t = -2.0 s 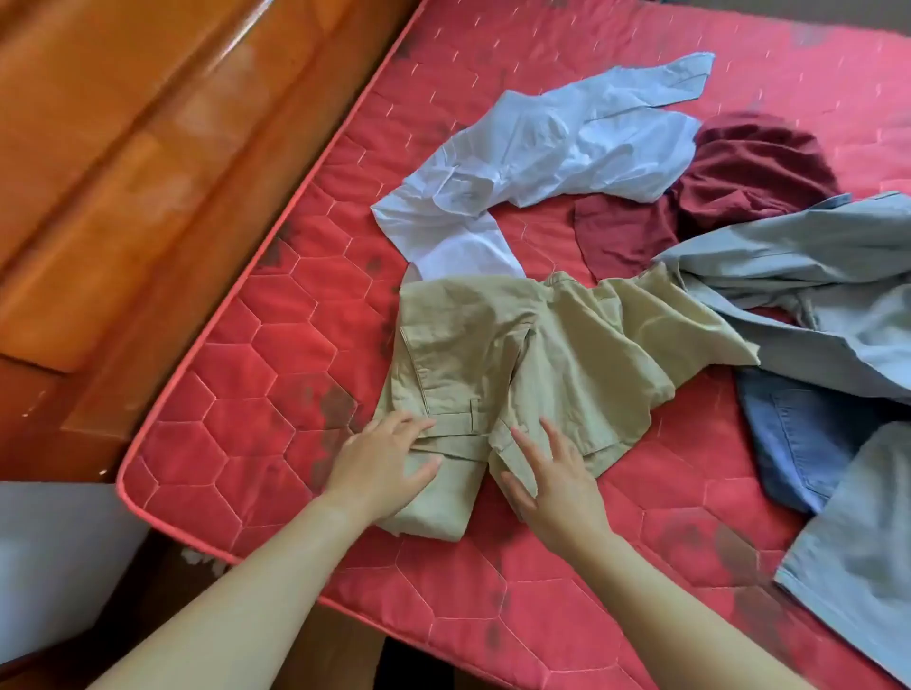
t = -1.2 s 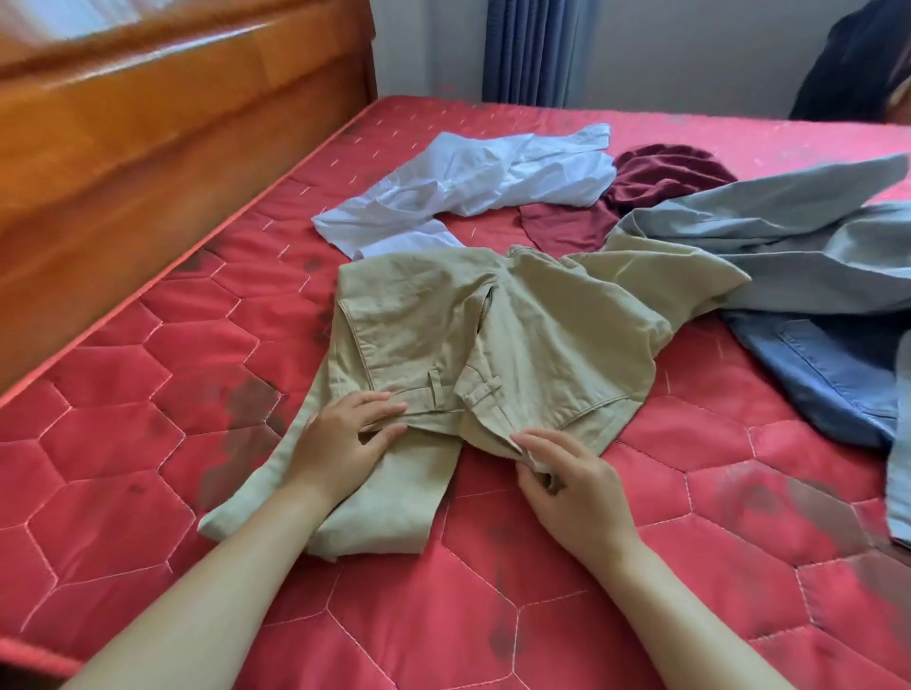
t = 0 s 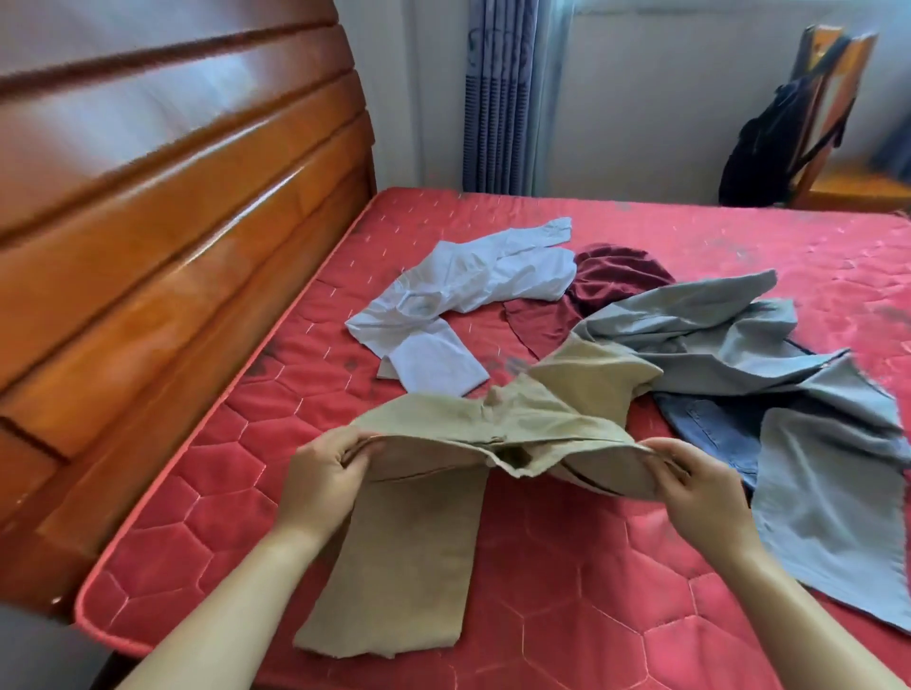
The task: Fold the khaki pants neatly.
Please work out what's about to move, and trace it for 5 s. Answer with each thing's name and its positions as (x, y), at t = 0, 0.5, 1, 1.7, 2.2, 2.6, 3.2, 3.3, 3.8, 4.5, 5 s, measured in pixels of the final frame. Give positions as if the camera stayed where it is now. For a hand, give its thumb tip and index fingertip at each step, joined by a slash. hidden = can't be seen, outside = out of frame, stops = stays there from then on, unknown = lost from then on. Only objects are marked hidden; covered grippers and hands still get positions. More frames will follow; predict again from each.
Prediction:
khaki pants: (498, 434) (558, 194) (554, 75) (511, 175) outside outside outside outside (581, 101) (544, 510) (501, 504)
left hand: (377, 451)/(384, 439) outside outside outside outside outside unknown
right hand: (647, 465)/(636, 453) outside outside outside outside outside unknown

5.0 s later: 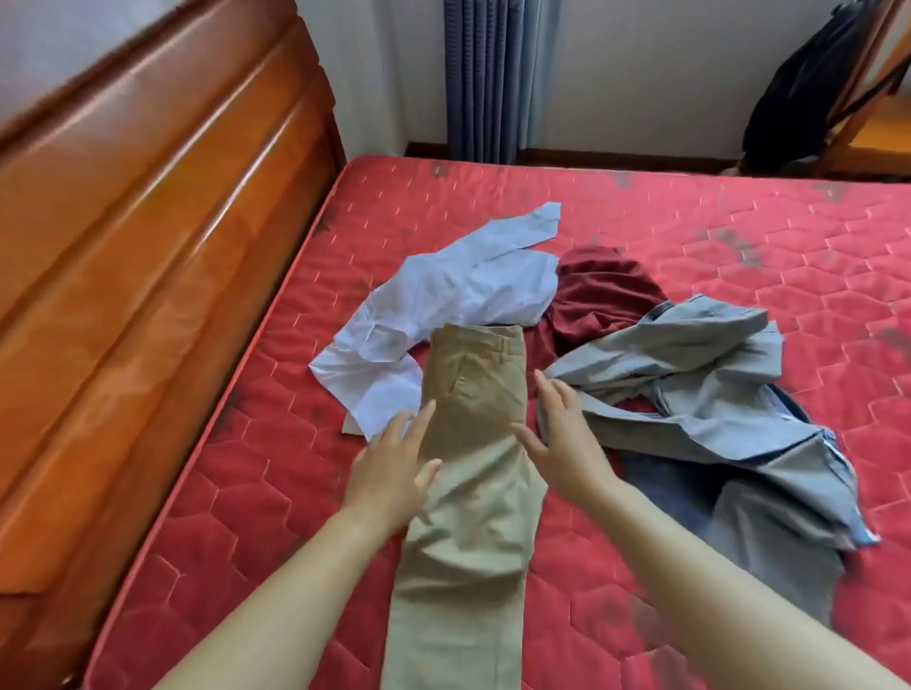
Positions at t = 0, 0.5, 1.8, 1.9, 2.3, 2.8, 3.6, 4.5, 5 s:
khaki pants: (470, 519) (470, 519) (486, 546) (482, 548) (493, 527) (484, 562) (480, 441) (469, 518) (470, 509)
left hand: (438, 457)/(428, 397) (412, 626)/(408, 593) outside outside (446, 641)/(428, 591) (435, 671)/(427, 632) (438, 404)/(416, 361) (431, 558)/(412, 516) (424, 615)/(415, 585)
right hand: (513, 422)/(536, 367) (470, 648)/(484, 603) outside outside (525, 634)/(539, 604) (525, 678)/(531, 655) (511, 399)/(533, 377) (503, 561)/(519, 517) (519, 671)/(492, 620)

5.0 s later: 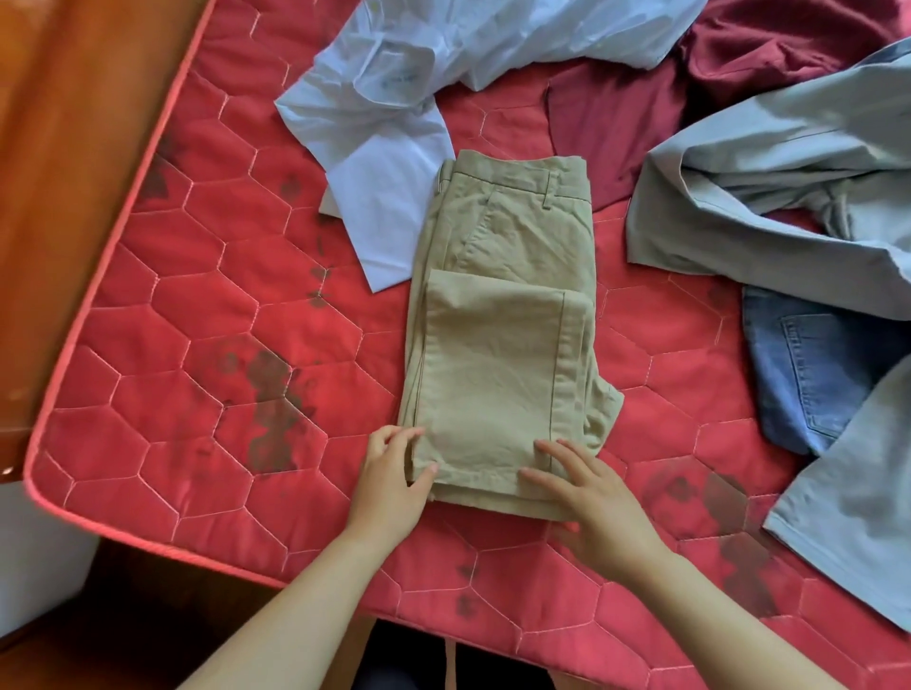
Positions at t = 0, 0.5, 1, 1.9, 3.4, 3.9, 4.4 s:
khaki pants: (505, 341) (510, 309) (514, 306) (510, 305) (507, 354) (502, 370) (500, 382)
left hand: (435, 462)/(425, 426) (409, 283)/(415, 273) (466, 268)/(443, 243) (450, 345)/(421, 308) (465, 457)/(461, 401) (435, 547)/(441, 509) (409, 532)/(423, 513)
right hand: (552, 539)/(525, 478) (580, 212)/(585, 205) (567, 272)/(602, 233) (539, 380)/(578, 348) (512, 452)/(522, 400) (513, 578)/(519, 525) (543, 538)/(540, 530)

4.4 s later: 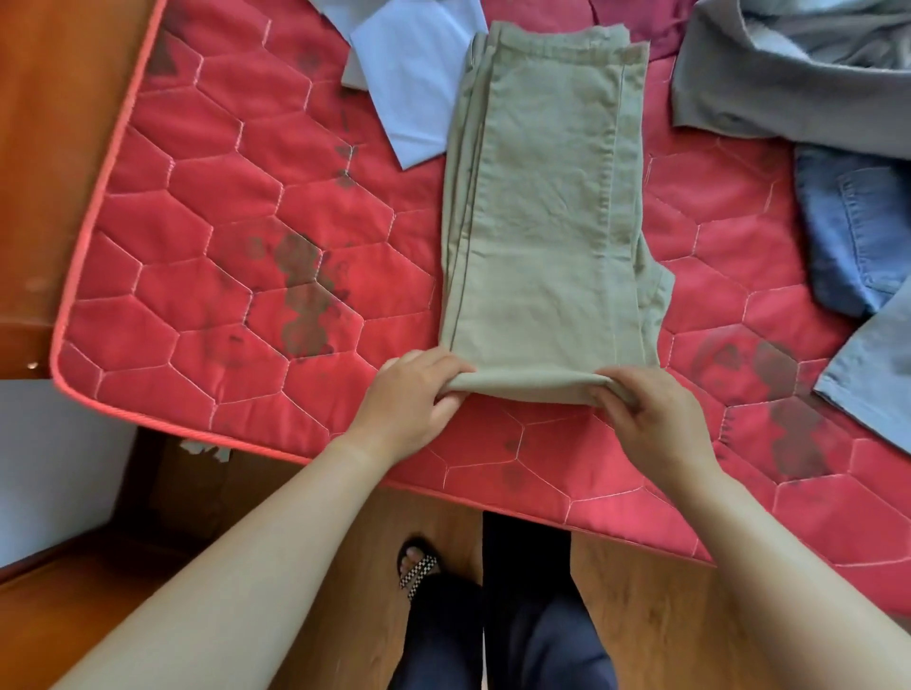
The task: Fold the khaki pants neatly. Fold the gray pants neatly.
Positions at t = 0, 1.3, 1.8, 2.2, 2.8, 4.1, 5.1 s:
khaki pants: (552, 228) (557, 236) (549, 237) (633, 287) (649, 230) stops
gray pants: (811, 85) (811, 85) (811, 85) (811, 85) (811, 85) (876, 157) (875, 198)
left hand: (460, 390)/(472, 372) (518, 145)/(503, 110) (509, 155)/(483, 96) (606, 195)/(588, 133) (745, 224)/(729, 188) (902, 155)/(883, 125) outside
right hand: (597, 390)/(593, 383) (636, 168)/(663, 146) (615, 183)/(657, 130) (716, 239)/(762, 196) (855, 222)/(895, 184) outside outside

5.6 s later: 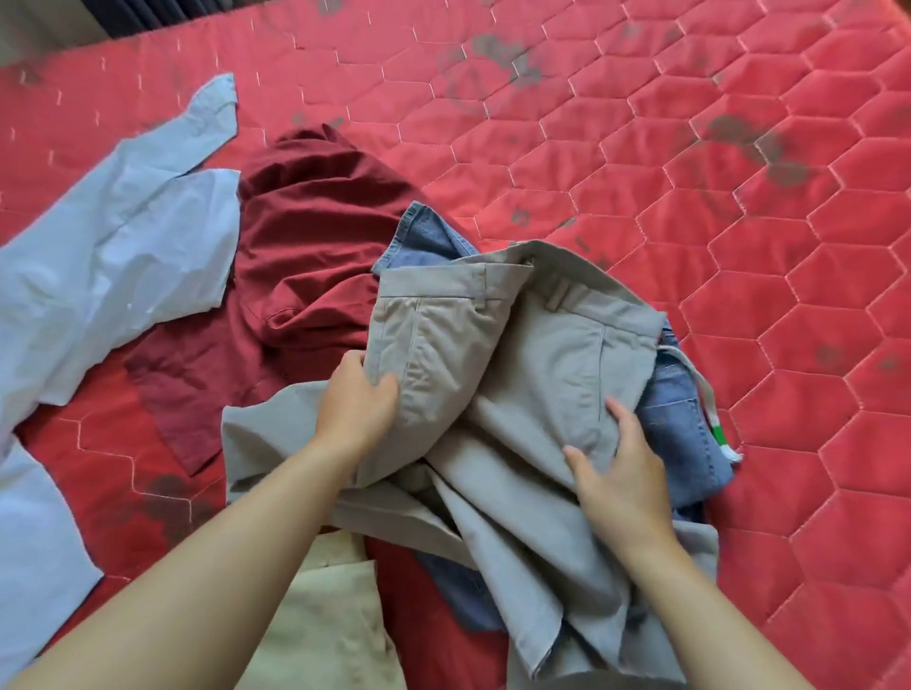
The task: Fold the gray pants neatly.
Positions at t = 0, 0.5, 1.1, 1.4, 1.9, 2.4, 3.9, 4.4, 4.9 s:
gray pants: (505, 427) (512, 436) (495, 412) (537, 370) hidden hidden hidden hidden hidden
left hand: (386, 367)/(381, 361) (459, 325)/(443, 281) (369, 252)/(350, 229) unknown
right hand: (567, 447)/(603, 395) (642, 387)/(679, 363) (740, 320)/(743, 298) unknown

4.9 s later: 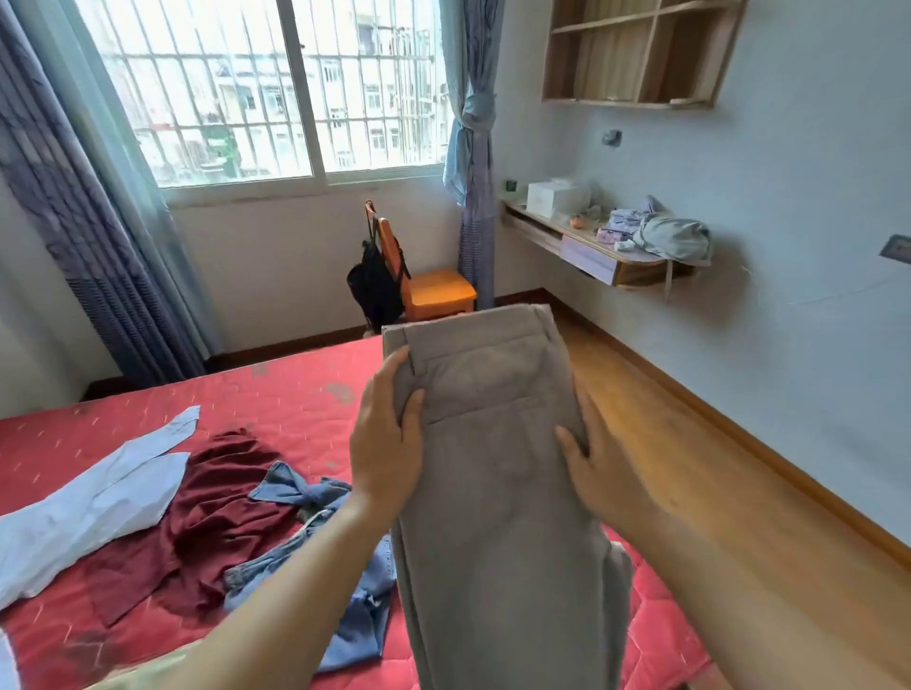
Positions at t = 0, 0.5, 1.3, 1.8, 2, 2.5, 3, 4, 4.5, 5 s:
gray pants: (505, 526) (501, 512) (465, 523) (472, 548) (469, 548) (469, 566) (469, 576) (476, 599) (479, 614) (473, 540)
left hand: (415, 388)/(404, 345) (435, 463)/(440, 410) (454, 573)/(442, 561) (463, 647)/(457, 636) (451, 636)/(447, 625) outside outside outside outside (455, 576)/(451, 568)
right hand: (553, 418)/(573, 364) (526, 457)/(529, 418) (506, 560)/(505, 541) (529, 652)/(538, 611) (530, 670)/(542, 629) (527, 689)/(536, 651) outside/(537, 663) outside outside (534, 568)/(539, 534)

